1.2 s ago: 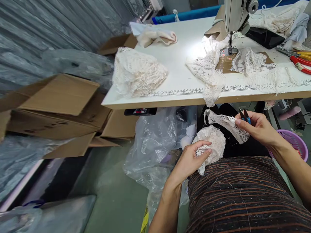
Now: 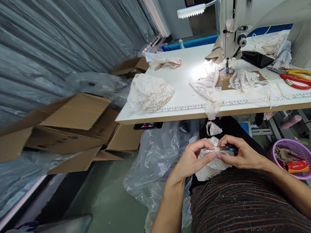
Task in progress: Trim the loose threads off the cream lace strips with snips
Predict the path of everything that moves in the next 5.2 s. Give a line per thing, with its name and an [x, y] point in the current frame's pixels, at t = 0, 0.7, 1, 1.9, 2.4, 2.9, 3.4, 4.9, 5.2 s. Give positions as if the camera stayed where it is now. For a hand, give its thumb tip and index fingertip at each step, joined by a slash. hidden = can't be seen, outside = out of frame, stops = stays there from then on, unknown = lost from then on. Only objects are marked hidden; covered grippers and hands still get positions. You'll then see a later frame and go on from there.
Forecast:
blue-handled thread snips: [228, 149] [227, 146] [229, 146] [225, 151] [228, 136] [227, 141] [226, 154] [212, 155] [218, 148]
cream lace strip: [206, 155] [207, 152] [207, 153] [206, 162] [209, 147] hidden hidden hidden hidden
cream lace strip: [217, 157] [216, 153] [216, 154] [217, 166] [216, 149] hidden hidden hidden hidden
cream lace strip: [213, 128] [213, 128] [213, 128] [213, 128] [213, 128] [212, 142] [211, 157] [207, 161] [209, 157]
left hand: [219, 153]/[214, 154] [214, 148]/[205, 143] [212, 149]/[204, 137] [210, 152]/[206, 143] [212, 139]/[212, 140] [220, 149]/[224, 143] [205, 147]/[215, 153] [211, 155]/[211, 159] [211, 155]/[212, 159]
right hand: [217, 156]/[221, 153] [219, 148]/[220, 149] [220, 147]/[217, 147] [216, 155]/[218, 159] [221, 136]/[223, 141] [212, 145]/[211, 148] [212, 160]/[209, 162] [210, 152]/[216, 161] [216, 144]/[218, 152]

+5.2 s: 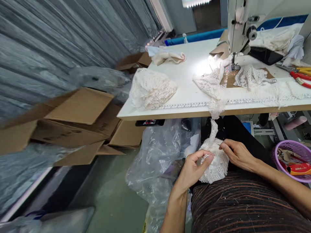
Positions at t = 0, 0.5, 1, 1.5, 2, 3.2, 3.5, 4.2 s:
blue-handled thread snips: [221, 148] [223, 128] [229, 137] [217, 130] [216, 132] [233, 132] [228, 144] [227, 141]
cream lace strip: [212, 157] [200, 154] [206, 144] [206, 143] [206, 144] [222, 169] [209, 154] [210, 153]
cream lace strip: [213, 131] [212, 134] [217, 141] [217, 143] [217, 144] [220, 138] [219, 151] [217, 154]
left hand: [214, 155]/[215, 159] [202, 143]/[204, 148] [218, 133]/[217, 135] [217, 133]/[217, 136] [216, 133]/[215, 138] [222, 164]/[223, 166] [220, 155]/[217, 157] [214, 145]/[211, 146]
right hand: [219, 144]/[220, 152] [213, 129]/[216, 131] [219, 141]/[220, 142] [215, 127]/[219, 138] [216, 130]/[222, 139] [223, 134]/[223, 137] [218, 148]/[216, 149] [215, 145]/[222, 149]

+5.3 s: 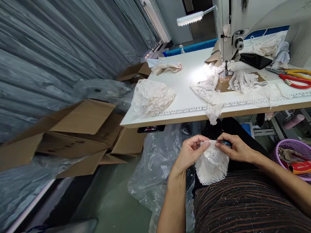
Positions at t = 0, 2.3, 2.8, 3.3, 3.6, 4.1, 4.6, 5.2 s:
blue-handled thread snips: [224, 143] hidden hidden hidden [226, 140] [212, 131] [211, 135] [230, 131]
cream lace strip: [214, 112] [202, 131] [212, 126] [211, 135] [211, 145] [210, 150] [209, 150] [178, 141]
cream lace strip: [205, 90] [205, 90] [205, 90] [205, 90] [205, 90] [205, 90] [205, 90] [209, 125]
left hand: [212, 144]/[210, 144] [201, 143]/[203, 141] [205, 130]/[202, 123] [213, 132]/[212, 128] [212, 139]/[213, 139] [210, 139]/[213, 142] [210, 138]/[211, 144] [194, 136]/[195, 130]

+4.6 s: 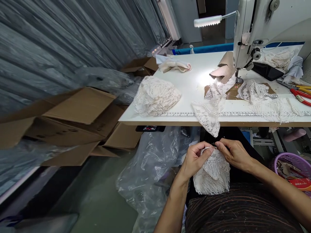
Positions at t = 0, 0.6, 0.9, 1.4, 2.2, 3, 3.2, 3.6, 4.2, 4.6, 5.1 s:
blue-handled thread snips: [215, 145] [237, 144] [236, 145] [223, 138] [222, 143] [235, 141] [234, 147] [234, 155] [236, 158] [237, 153] [238, 148]
cream lace strip: [213, 163] [184, 152] [207, 145] [208, 149] [208, 153] [224, 175] [216, 167] [213, 166] [216, 164] [218, 166] [218, 163]
cream lace strip: [207, 118] [214, 134] [224, 149] [223, 152] [221, 156] [226, 144] [224, 154] [226, 171] [224, 169] [226, 169] [226, 166]
left hand: [214, 148]/[214, 154] [199, 146]/[200, 139] [219, 138]/[221, 135] [221, 142]/[221, 143] [222, 146]/[220, 150] [224, 160]/[222, 163] [224, 159]/[224, 159] [224, 160]/[222, 162] [221, 162]/[215, 161] [220, 159]/[213, 157] [219, 154]/[212, 140]
right hand: [216, 142]/[221, 153] [226, 145]/[229, 149] [229, 151]/[230, 154] [225, 137]/[229, 147] [220, 143]/[226, 149] [226, 140]/[227, 144] [222, 149]/[222, 152] [222, 158]/[219, 159] [224, 161]/[227, 162] [223, 155]/[228, 159] [223, 154]/[225, 148]

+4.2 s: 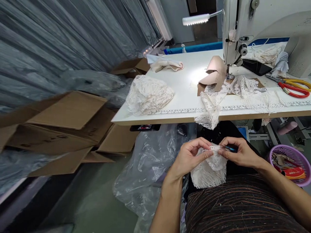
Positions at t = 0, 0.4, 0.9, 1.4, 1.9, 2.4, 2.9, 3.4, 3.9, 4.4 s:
blue-handled thread snips: [229, 149] [230, 143] [231, 140] [231, 137] [232, 136] [224, 133] [227, 140] [218, 130] [213, 132] [212, 135]
cream lace strip: [208, 115] [208, 115] [208, 115] [208, 115] [208, 115] [203, 130] [213, 150] [209, 148] [208, 150] [209, 153]
left hand: [214, 152]/[209, 152] [213, 149]/[207, 149] [213, 146]/[206, 134] [211, 145]/[204, 133] [208, 138]/[207, 133] [210, 140]/[219, 139] [208, 129]/[214, 127] [212, 135]/[212, 134] [212, 136]/[213, 137] [214, 140]/[212, 143]
right hand: [217, 152]/[221, 153] [216, 147]/[222, 150] [216, 146]/[219, 141] [216, 142]/[218, 139] [220, 134]/[225, 140] [209, 132]/[213, 137] [212, 145]/[220, 151] [219, 126]/[220, 138] [212, 130]/[217, 139] [209, 135]/[212, 141]

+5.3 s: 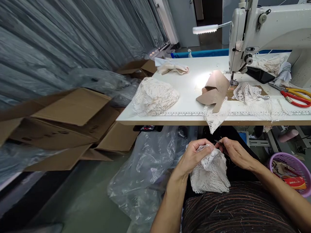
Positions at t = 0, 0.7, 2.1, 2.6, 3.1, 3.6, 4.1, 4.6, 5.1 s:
blue-handled thread snips: [219, 142] [214, 128] [244, 109] [244, 124] [235, 135] [225, 134] [221, 136] [233, 140] [244, 135]
cream lace strip: [211, 159] [203, 148] [190, 129] [202, 137] [214, 146] [211, 147] [209, 148] [209, 154] [206, 156]
cream lace strip: [216, 119] [214, 115] [230, 128] [234, 130] [230, 143] [225, 141] [223, 144] [226, 145] [234, 145]
beige fabric piece: [214, 91] [214, 91] [221, 96] [220, 102] stops
left hand: [214, 147]/[214, 151] [209, 141]/[209, 141] [215, 101]/[210, 109] [206, 116]/[206, 124] [227, 133]/[226, 135] [223, 138]/[220, 137] [221, 138]/[219, 139] [217, 138]/[217, 136] [212, 154]/[213, 147]
right hand: [221, 138]/[220, 151] [210, 133]/[211, 122] [233, 113]/[234, 120] [231, 122]/[233, 127] [224, 135]/[226, 142] [224, 129]/[227, 141] [220, 133]/[226, 144] [223, 144]/[225, 146] [234, 136]/[236, 139]

